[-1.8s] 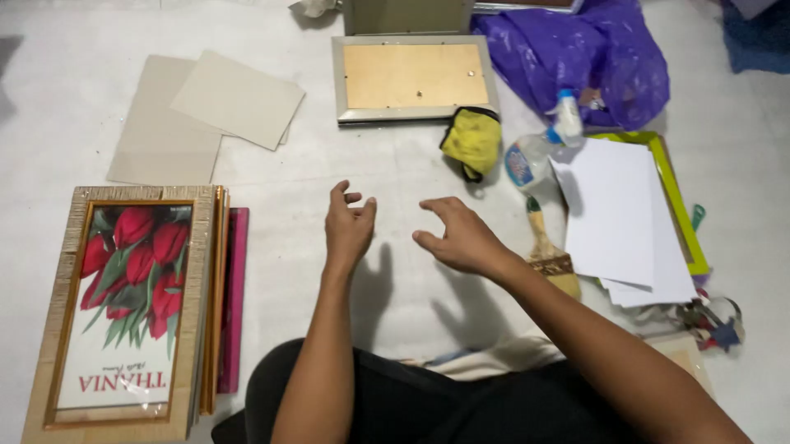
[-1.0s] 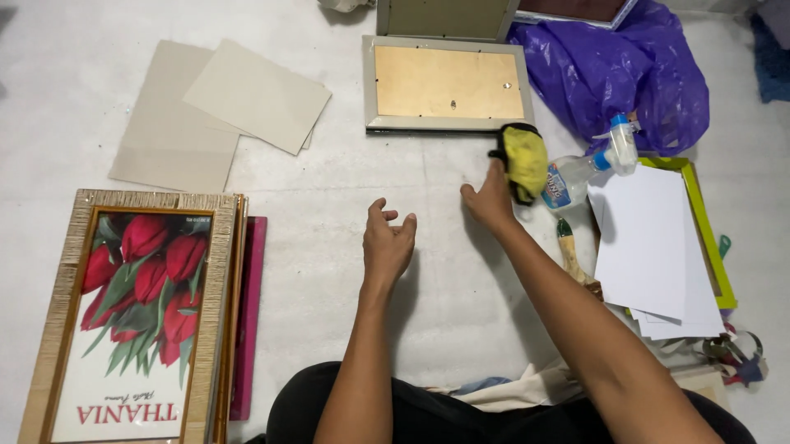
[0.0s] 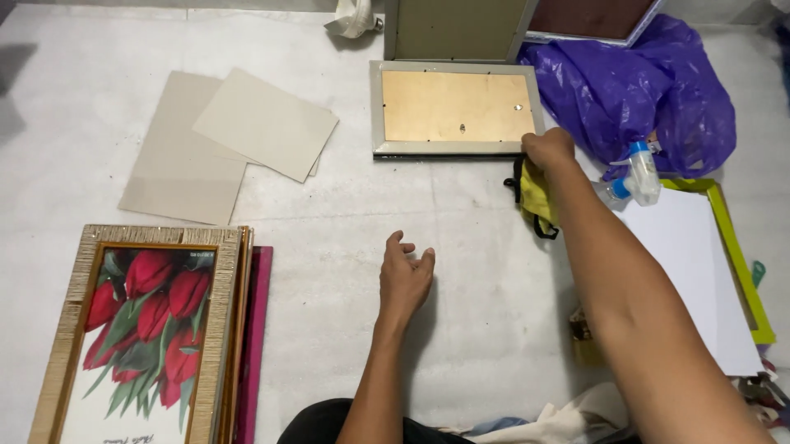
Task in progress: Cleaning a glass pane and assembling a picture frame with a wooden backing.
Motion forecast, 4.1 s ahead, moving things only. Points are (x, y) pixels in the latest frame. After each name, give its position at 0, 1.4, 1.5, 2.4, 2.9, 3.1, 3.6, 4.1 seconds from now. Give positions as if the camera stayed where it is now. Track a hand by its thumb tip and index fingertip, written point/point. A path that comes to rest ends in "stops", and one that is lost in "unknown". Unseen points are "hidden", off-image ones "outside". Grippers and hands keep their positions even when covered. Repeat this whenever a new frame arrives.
gray-beige picture frame: (457, 109) (452, 112) (450, 110) (482, 318) (446, 316) (451, 316) (467, 317) (460, 311)
wooden backing board: (457, 107) (452, 110) (450, 109) (483, 320) (449, 317) (453, 317) (468, 318) (461, 312)
left hand: (430, 253)/(400, 237) (427, 249)/(395, 237) (427, 248)/(395, 236) (385, 269)/(352, 271) (364, 279)/(334, 278) (361, 278)/(341, 281) (371, 311)/(354, 307) (360, 300)/(350, 305)
right hand: (522, 147)/(540, 144) (528, 127)/(529, 137) (536, 129)/(532, 135) (583, 327)/(587, 328) (525, 340)/(541, 329) (526, 335)/(544, 321) (552, 326)/(536, 311) (552, 309)/(532, 295)

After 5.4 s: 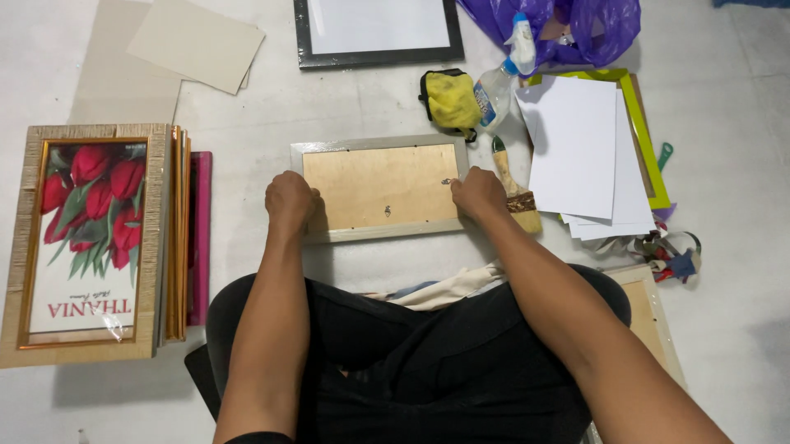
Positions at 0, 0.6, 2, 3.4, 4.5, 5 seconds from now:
left hand: (315, 194)/(297, 195) (311, 189)/(291, 190) (304, 176)/(296, 186) (325, 164)/(315, 182) (306, 150)/(301, 170) (305, 148)/(305, 167)
right hand: (455, 184)/(471, 184) (455, 184)/(466, 186) (464, 176)/(462, 172) (459, 178)/(466, 178) (427, 244)/(444, 239) (350, 250)/(371, 238)

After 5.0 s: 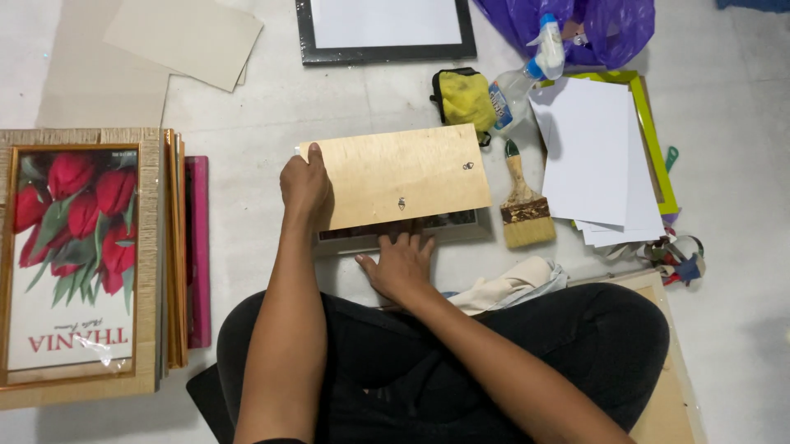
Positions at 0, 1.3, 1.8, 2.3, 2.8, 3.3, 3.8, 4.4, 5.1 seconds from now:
white-backed photo sheets: (395, 227) (395, 227) (395, 227) (395, 227) (395, 227) (385, 226) (392, 229) (397, 225) (416, 183)
right hand: (363, 257)/(383, 244) (475, 247)/(489, 246) (460, 236)/(468, 239) (419, 244)/(455, 231) (401, 237)/(441, 231) (402, 236)/(441, 227) (407, 232)/(425, 234) (409, 236)/(436, 229) (463, 218)/(478, 193)

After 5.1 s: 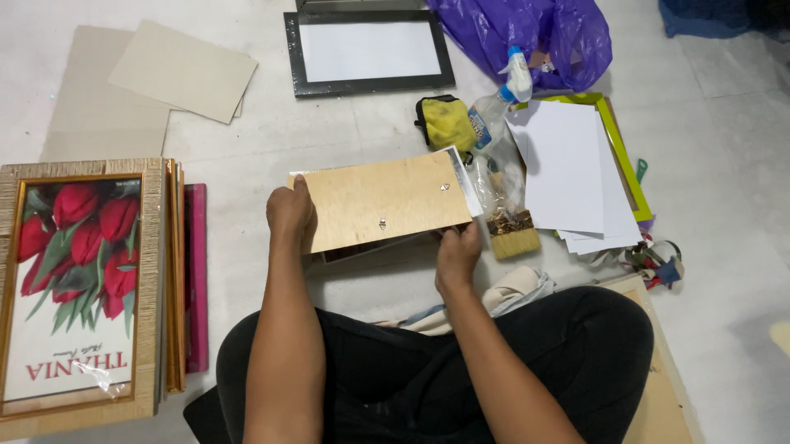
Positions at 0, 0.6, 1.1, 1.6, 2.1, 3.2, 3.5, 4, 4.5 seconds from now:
wooden backing board: (383, 201) (379, 204) (380, 189) (389, 194) (370, 194) (443, 170) (523, 203) (610, 202) (634, 193)
white-backed photo sheets: (395, 207) (388, 203) (389, 189) (380, 215) (369, 241) (440, 231) (505, 261) (577, 247) (582, 198)
left hand: (302, 182)/(298, 200) (312, 182)/(296, 196) (259, 160)/(310, 180) (279, 172)/(288, 172) (280, 158)/(284, 169) (343, 188)/(348, 174) (417, 193)/(416, 180) (501, 165)/(464, 164) (581, 194)/(546, 198)
right hand: (444, 239)/(457, 214) (463, 210)/(460, 208) (474, 204)/(470, 204) (478, 200)/(485, 200) (453, 190)/(459, 183) (536, 177)/(536, 157) (621, 235)/(620, 210) (673, 265)/(675, 252) (630, 270)/(611, 256)

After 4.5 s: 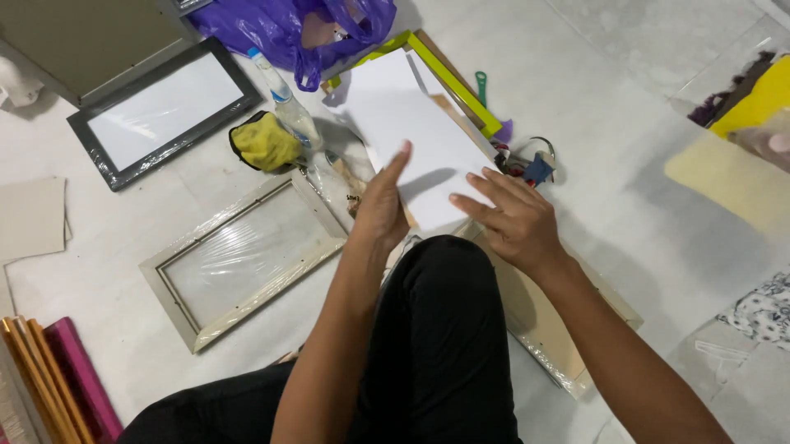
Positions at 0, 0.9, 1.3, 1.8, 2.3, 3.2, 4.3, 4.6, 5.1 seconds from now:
gray-beige picture frame: (242, 259) (242, 259) (242, 259) (242, 259) (242, 259) (242, 259) (242, 259) (235, 276) (246, 290)
wooden backing board: (454, 118) (464, 142) (493, 160) (555, 149) (359, 83) (133, 234) (149, 228) (138, 232) (147, 233)
white-backed photo sheets: (413, 148) (431, 161) (415, 163) (411, 134) stops
left hand: (402, 149)/(403, 158) (425, 190)/(417, 196) (409, 170)/(403, 178) (415, 196)/(364, 185) (331, 220)/(280, 169) (146, 257)/(154, 261) (170, 257)/(163, 270) (160, 264)/(155, 283) (168, 278)/(152, 298)
right hand: (482, 203)/(453, 200) (521, 204)/(511, 192) (550, 216)/(546, 203) (595, 222)/(596, 213) (465, 140)/(464, 121) (223, 230)/(234, 227) (301, 214)/(321, 201) (304, 215)/(324, 199) (305, 223)/(325, 205)

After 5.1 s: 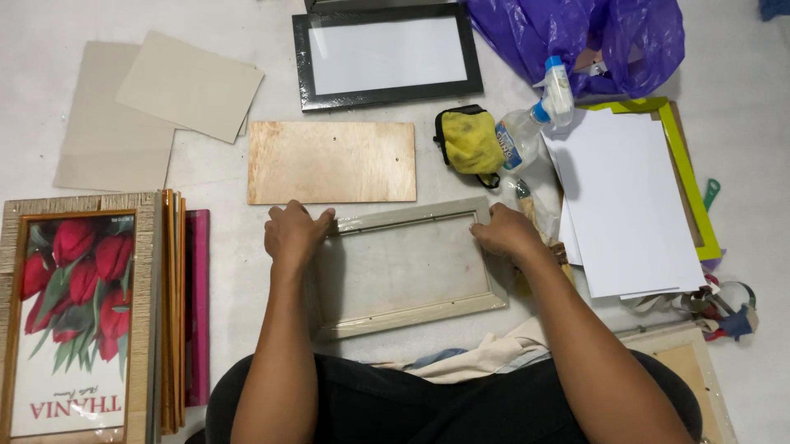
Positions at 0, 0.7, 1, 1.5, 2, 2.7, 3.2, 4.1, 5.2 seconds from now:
clear plastic sleeve: (533, 207) (533, 207) (533, 207) (533, 207) (533, 207) (533, 207) (536, 233) (592, 240) (587, 260)
left hand: (331, 213)/(303, 219) (333, 209)/(315, 209) (329, 208)/(304, 210) (333, 263)/(304, 263) (328, 264)/(310, 262) (337, 273)/(309, 279) (336, 271)/(309, 281) (333, 267)/(315, 278) (324, 270)/(315, 274)
right hand: (477, 229)/(493, 217) (479, 229)/(497, 217) (480, 226)/(497, 214) (502, 271)/(517, 270) (496, 274)/(518, 270) (549, 220)/(565, 199) (540, 231)/(557, 222) (641, 247)/(639, 218) (465, 298)/(458, 264)

